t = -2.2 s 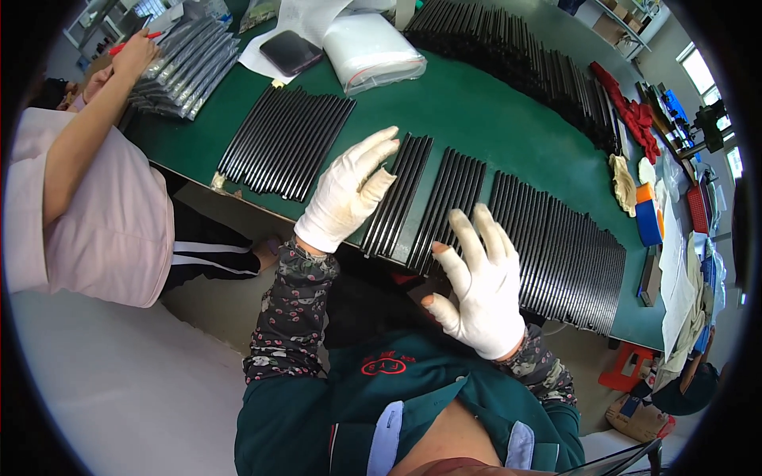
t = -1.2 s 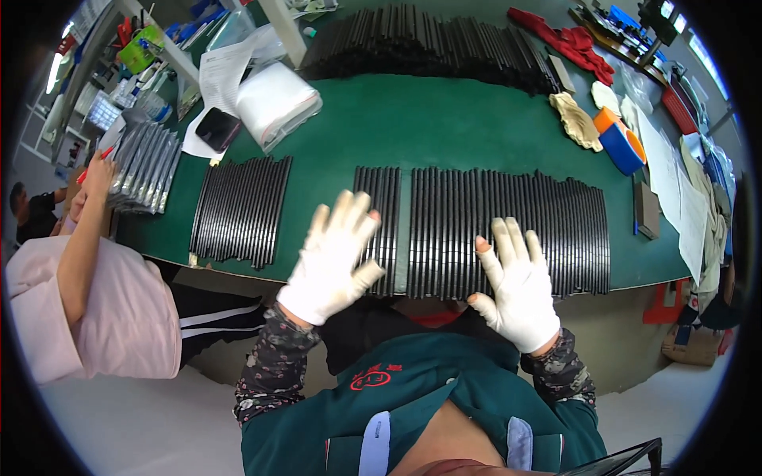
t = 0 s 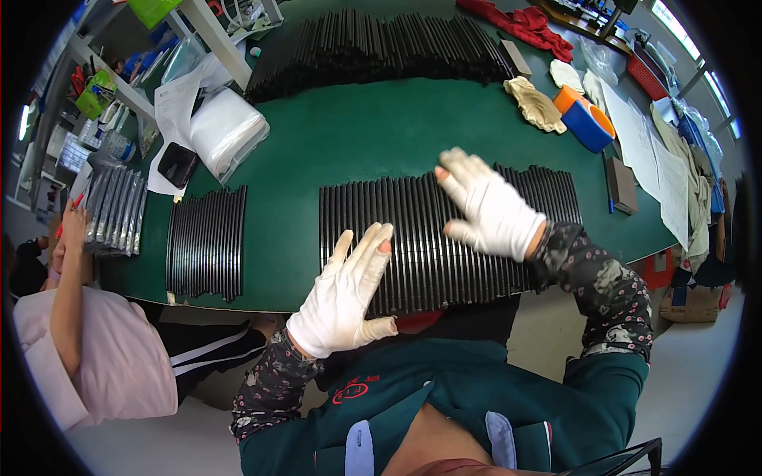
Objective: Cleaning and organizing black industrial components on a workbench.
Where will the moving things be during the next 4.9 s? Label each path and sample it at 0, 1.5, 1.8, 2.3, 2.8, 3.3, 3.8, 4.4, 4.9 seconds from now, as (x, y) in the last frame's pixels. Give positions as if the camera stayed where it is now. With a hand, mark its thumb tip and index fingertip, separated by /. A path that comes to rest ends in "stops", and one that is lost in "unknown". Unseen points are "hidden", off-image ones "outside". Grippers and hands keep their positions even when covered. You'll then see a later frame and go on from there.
row of black rods: (446, 240) (442, 240) (440, 240) (437, 240) (439, 241) (435, 241) (431, 239) (434, 240) (423, 239)
left hand: (405, 334)/(392, 235) (389, 328)/(397, 264) (370, 328)/(375, 269) (369, 335)/(374, 280) (372, 344)/(385, 296) (370, 331)/(381, 296) (369, 314)/(379, 296) (371, 332)/(388, 292) (390, 346)/(415, 302)
right hand: (444, 252)/(428, 195) (417, 272)/(391, 205) (421, 278)/(396, 213) (420, 278)/(396, 213) (422, 277)/(397, 213) (414, 297)/(373, 231) (348, 233)/(317, 188) (383, 174)/(377, 153) (372, 214)/(353, 171)

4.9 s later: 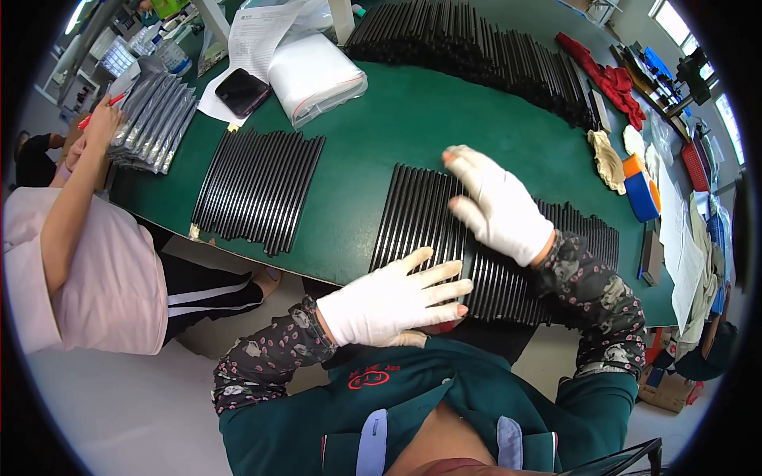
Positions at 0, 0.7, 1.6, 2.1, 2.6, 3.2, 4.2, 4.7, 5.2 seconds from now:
left hand: (421, 343)/(462, 307) (430, 347)/(473, 314) (425, 348)/(468, 311) (462, 341)/(498, 298) (447, 365)/(489, 329) (452, 355)/(497, 325) (489, 368)/(532, 331) (495, 362)/(537, 332) (440, 240)/(460, 184)
right hand: (449, 210)/(445, 163) (437, 171)/(430, 125) (501, 182)/(503, 140) (527, 196)/(531, 158) (455, 326)/(422, 275) (499, 162)/(499, 126) (490, 311)/(463, 263) (506, 176)/(510, 134) (519, 275)/(531, 226)

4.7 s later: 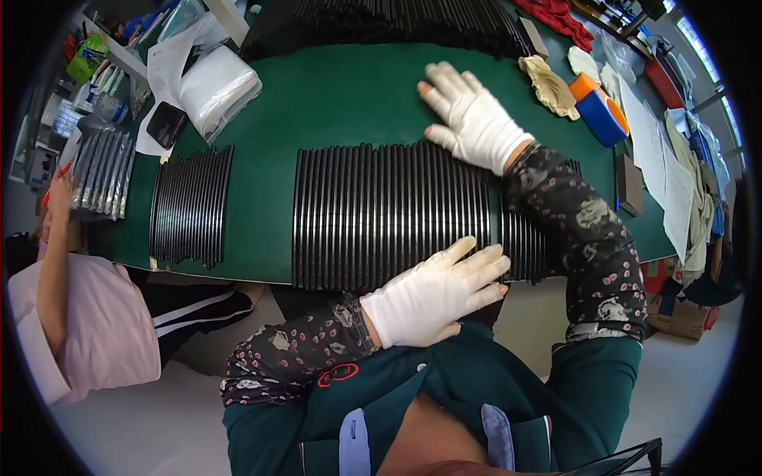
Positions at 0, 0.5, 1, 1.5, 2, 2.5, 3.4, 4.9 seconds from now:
left hand: (459, 329)/(499, 290) (357, 215)/(361, 152) (346, 212)/(359, 169) (349, 218)/(359, 169) (345, 206)/(352, 148) (337, 196)/(356, 143) (373, 249)/(400, 197) (316, 248)/(318, 179)
right hand: (428, 130)/(424, 85) (465, 232)/(466, 177) (465, 228)/(465, 176) (457, 232)/(455, 169) (378, 327)/(349, 277) (351, 330)/(312, 294) (426, 282)/(411, 226) (555, 234)/(576, 189)

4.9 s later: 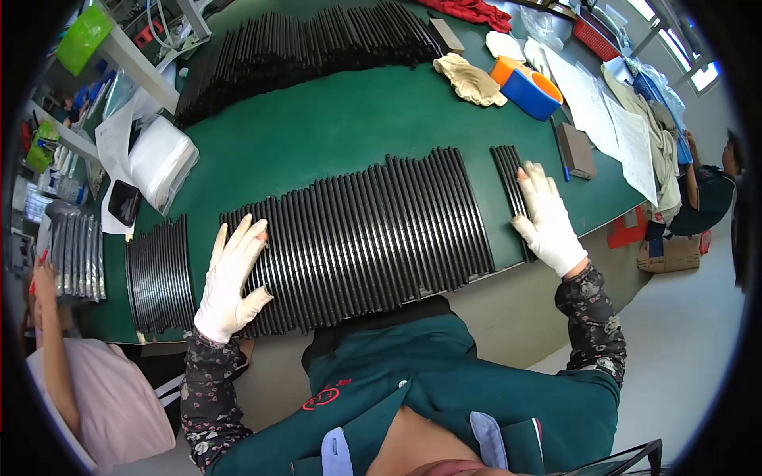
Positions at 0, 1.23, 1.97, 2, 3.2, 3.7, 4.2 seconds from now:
right hand: (509, 220)/(518, 170) (393, 255)/(359, 197) (414, 76)/(371, 98) (409, 82)/(368, 105) (436, 96)/(405, 124) (448, 105)/(416, 128) (466, 102)/(430, 119)

